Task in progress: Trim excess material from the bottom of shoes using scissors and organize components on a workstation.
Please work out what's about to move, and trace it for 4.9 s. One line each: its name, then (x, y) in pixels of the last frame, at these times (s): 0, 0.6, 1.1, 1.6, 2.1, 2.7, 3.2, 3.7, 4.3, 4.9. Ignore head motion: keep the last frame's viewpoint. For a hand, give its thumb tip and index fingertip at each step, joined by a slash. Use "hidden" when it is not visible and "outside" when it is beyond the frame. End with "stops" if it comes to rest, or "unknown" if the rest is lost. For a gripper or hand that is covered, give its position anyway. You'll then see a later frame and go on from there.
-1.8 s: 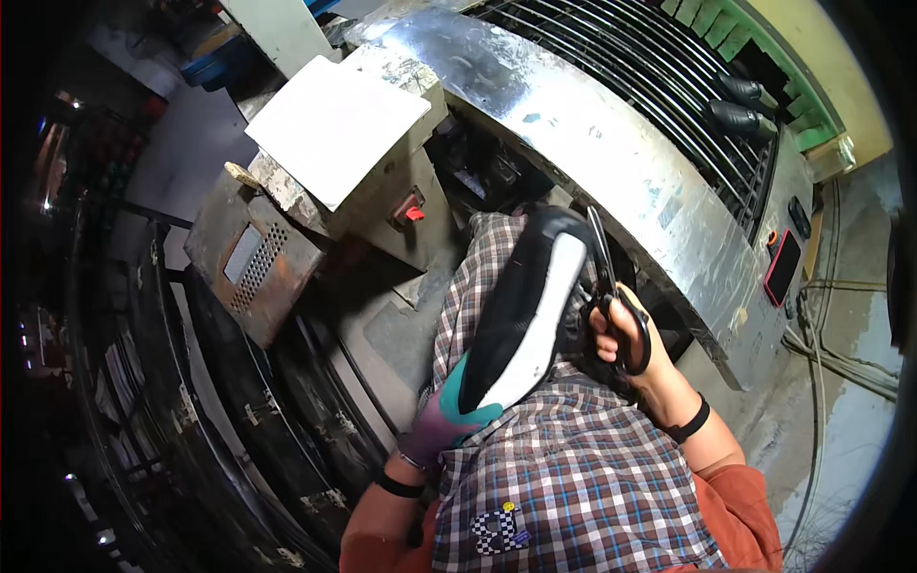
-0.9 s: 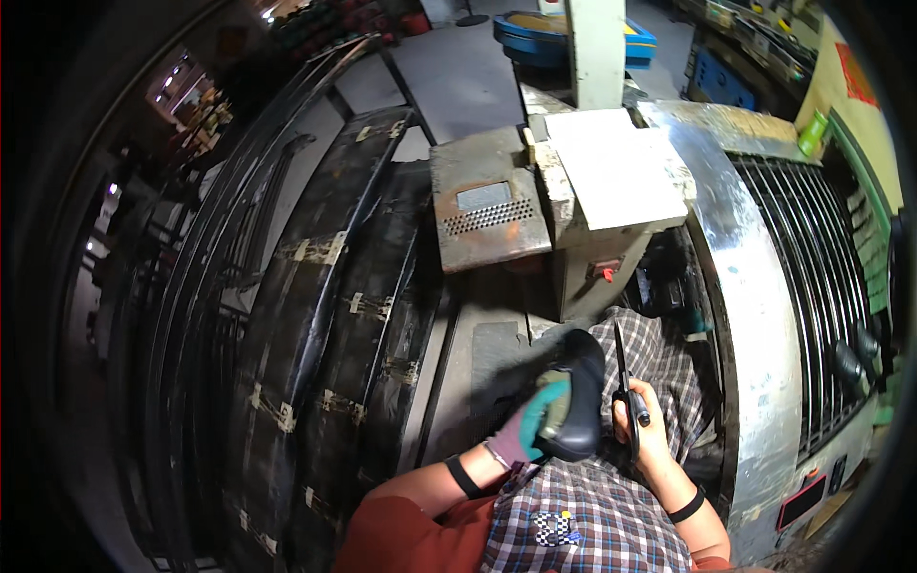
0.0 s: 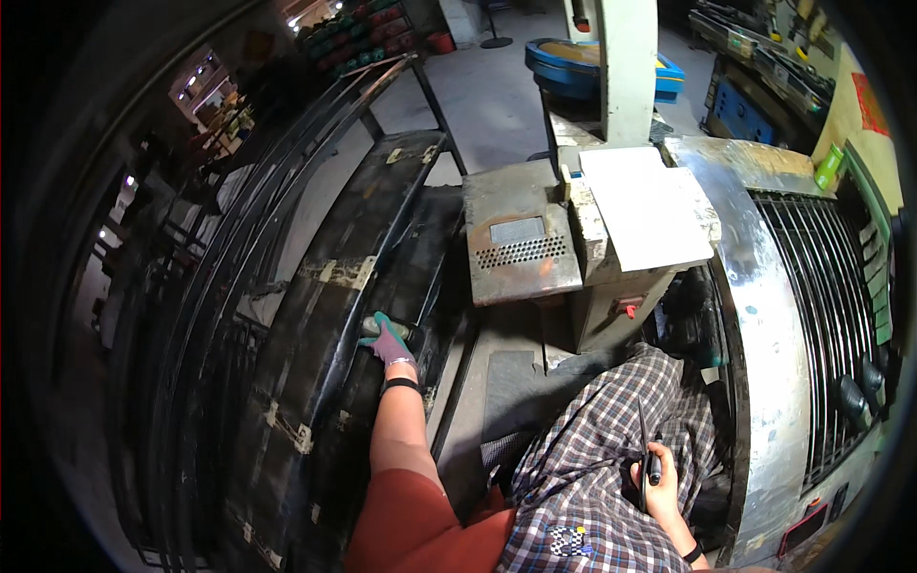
large black-handled scissors: (645, 456) (765, 487) (751, 515) (748, 516) (764, 503) (678, 466) (669, 460) (657, 472) stops
silver and black marker pen: (655, 467) (765, 503) (750, 533) (746, 534) (760, 524) (687, 494) (680, 487) (672, 495) (688, 482) (688, 472)
black shoe on a last: (853, 401) (853, 401) (853, 401) (854, 406) (743, 399) (643, 424) (643, 426) (656, 423) (638, 432) (639, 436)
left hand: (382, 313)/(358, 340) (623, 334)/(613, 286) (825, 407)/(847, 364) (833, 427)/(831, 398) (713, 400)/(714, 416) (612, 412)/(634, 441) (615, 416)/(634, 437) (615, 439)/(642, 442) (608, 417)/(635, 443) (613, 423)/(636, 442)
right hand: (632, 471)/(647, 451) (748, 504)/(771, 490) (734, 528)/(756, 523) (732, 527)/(752, 522) (746, 521)/(769, 510) (676, 490)/(671, 465) (667, 479)/(662, 458) (661, 492)/(650, 472) (680, 511)/(680, 477) (682, 506)/(679, 473)

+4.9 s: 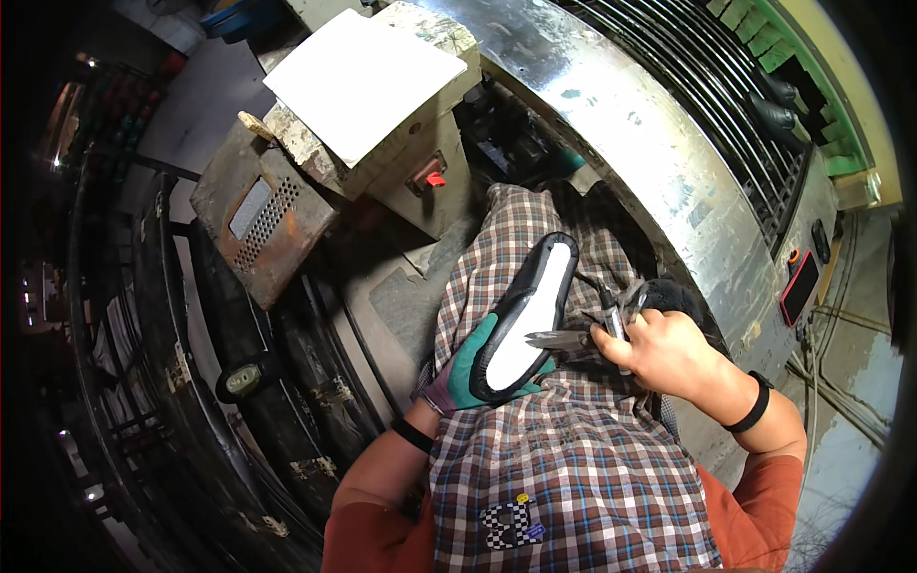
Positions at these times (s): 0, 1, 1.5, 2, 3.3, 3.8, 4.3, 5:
large black-handled scissors: (580, 341) (557, 338) (596, 324) (535, 310) (727, 276) (715, 293) (723, 294) (602, 331)
silver and black marker pen: (613, 321) (588, 344) (612, 337) (558, 315) (741, 289) (733, 313) (738, 312) (635, 349)
black shoe on a last: (526, 315) (525, 310) (543, 335) (447, 346) hidden hidden hidden hidden
black shoe on a last: (775, 120) (775, 120) (775, 120) (775, 120) (775, 120) (777, 147) (740, 135) (519, 285)
left hand: (488, 318)/(532, 316) (494, 322)/(538, 326) (505, 325)/(482, 281) (439, 350)/(452, 332) outside (761, 157)/(772, 112) (749, 148)/(732, 160) (510, 360)/(508, 332)
right hand: (633, 359)/(602, 331) (566, 367)/(565, 331) (588, 343)/(593, 313) (531, 341)/(529, 302) (722, 297)/(740, 276) (703, 323)/(729, 300) (718, 317)/(740, 296) (613, 363)/(600, 324)

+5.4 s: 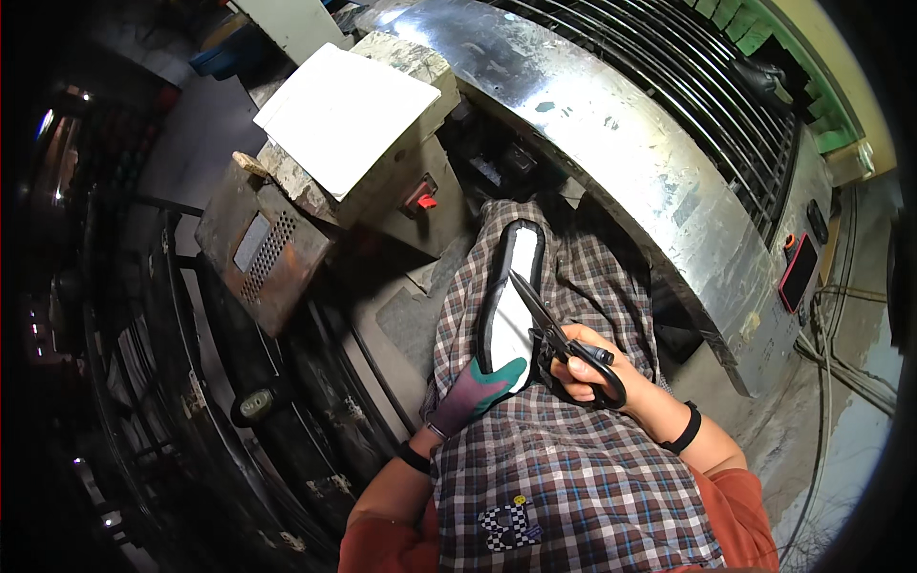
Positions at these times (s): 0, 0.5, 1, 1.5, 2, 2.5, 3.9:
large black-handled scissors: (555, 335) (548, 341) (568, 352) (559, 352) (556, 367) (613, 283) (537, 320)
silver and black marker pen: (595, 354) (589, 358) (606, 342) (594, 347) (592, 345) (632, 299) (563, 324)
black shoe on a last: (512, 304) (511, 302) (511, 313) (507, 315) (512, 311) (523, 317) (73, 380)
left hand: (510, 380)/(514, 352) (508, 383)/(504, 358) (501, 397)/(499, 364) (502, 395)/(502, 362) (505, 399)/(504, 363) (504, 410)/(503, 350) (58, 362)/(66, 408)
right hand: (570, 365)/(553, 340) (565, 369)/(549, 344) (617, 372)/(586, 342) (593, 381)/(571, 344) (616, 384)/(574, 357) (609, 292)/(604, 273) (536, 333)/(533, 312)

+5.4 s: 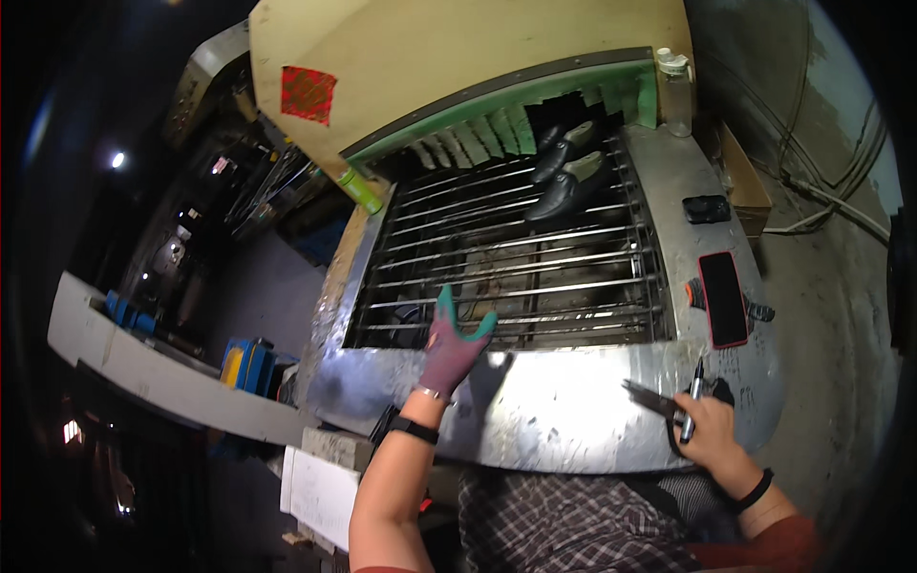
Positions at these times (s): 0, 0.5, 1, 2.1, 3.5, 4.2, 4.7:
large black-handled scissors: (666, 405) (686, 426) (678, 401) (525, 560) (547, 558) (546, 564) (554, 497)
silver and black marker pen: (692, 401) (711, 406) (701, 397) (554, 558) (563, 541) (559, 545) (578, 503)
black shoe on a last: (567, 189) (568, 189) (538, 309) (507, 544) (509, 543) (509, 542) (508, 549)
left hand: (493, 322)/(445, 286) (558, 227)/(540, 196) (541, 330)/(554, 340) outside/(533, 567) outside/(531, 572) outside/(530, 569) outside
right hand: (678, 426)/(680, 399) (686, 436)/(690, 401) (688, 418)/(690, 389) (537, 572)/(527, 558) (594, 549)/(550, 551) (594, 554)/(548, 558) (552, 510)/(551, 496)

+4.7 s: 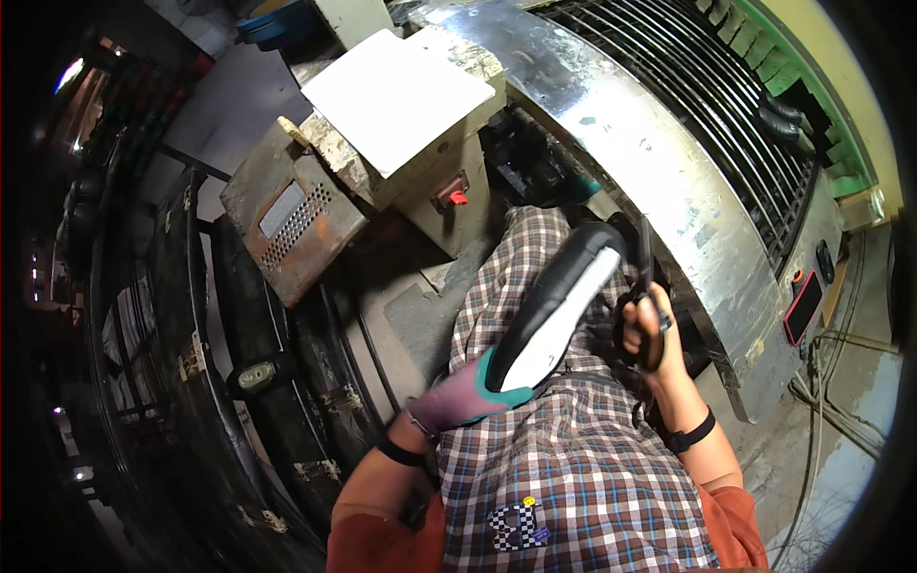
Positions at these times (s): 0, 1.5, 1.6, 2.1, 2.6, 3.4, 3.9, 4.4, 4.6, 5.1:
large black-handled scissors: (646, 294) (555, 332) (561, 338) (738, 302) (733, 335) (738, 331) (742, 316) (599, 346) (600, 339) (588, 340)
silver and black marker pen: (662, 319) (574, 337) (579, 342) (750, 320) (745, 351) (751, 350) (749, 335) (632, 368) (632, 361) (623, 363)
black shoe on a last: (556, 311) (66, 386) (72, 350) stops
black shoe on a last: (785, 130) (785, 130) (785, 130) (785, 130) (785, 130) (767, 168) (595, 258) (550, 313) (541, 314) (542, 312)
left hand: (526, 400)/(526, 348) (58, 362)/(80, 409) (59, 335)/(76, 374) (502, 63)/(469, 7) (748, 156)/(748, 111) (757, 162)/(736, 179) (543, 286)/(580, 299) (496, 326)/(544, 337) (486, 327)/(530, 335) (495, 328)/(534, 336)
right hand: (639, 304)/(635, 291) (549, 354)/(553, 324) (553, 360)/(558, 323) (733, 330)/(752, 306) (722, 355)/(742, 337) (728, 355)/(752, 337) (735, 335)/(755, 311) (609, 377)/(593, 346) (610, 364)/(592, 337) (602, 368)/(582, 345)

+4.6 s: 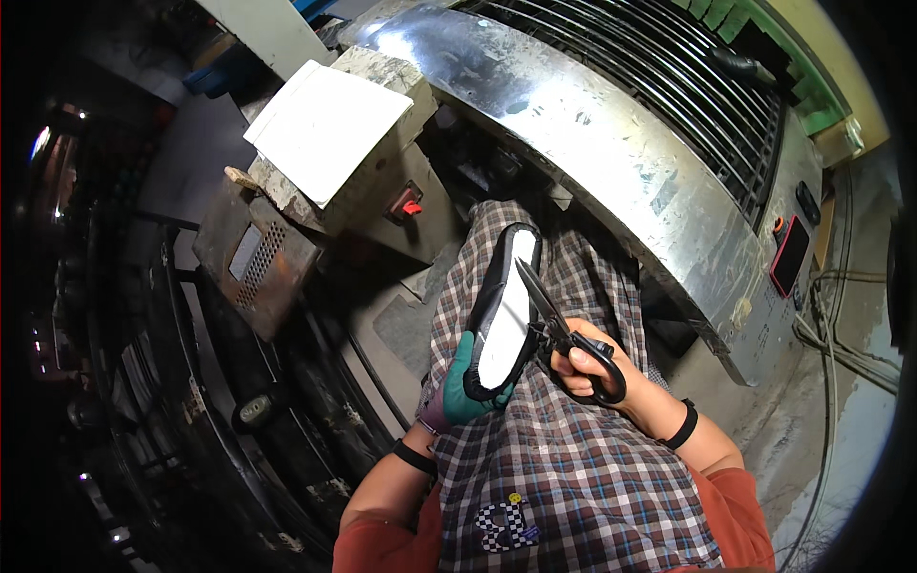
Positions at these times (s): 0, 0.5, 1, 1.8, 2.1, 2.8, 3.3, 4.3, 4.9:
large black-handled scissors: (559, 329) (547, 332) (551, 341) (543, 341) (545, 345) (529, 352) (531, 357) (547, 337) (586, 271)
silver and black marker pen: (598, 347) (587, 350) (593, 342) (579, 338) (585, 333) (565, 342) (565, 345) (585, 328) hidden
black shoe on a last: (504, 311) (503, 309) (498, 316) (484, 311) (488, 315) (487, 313) (486, 314) (479, 311) (529, 331)
left hand: (455, 332)/(500, 333) (462, 332)/(502, 333) (458, 336)/(504, 334) (442, 334)/(501, 333) (449, 335)/(504, 335) (447, 331)/(506, 331) (450, 335)/(505, 337) (448, 340)/(500, 334) (462, 335)/(442, 290)
right hand: (572, 354)/(553, 327) (564, 359)/(543, 338) (583, 369)/(574, 334) (574, 372)/(555, 335) (598, 369)/(560, 335) (579, 377)/(540, 340) (576, 378)/(541, 343) (581, 359)/(562, 322) (584, 293)/(573, 287)

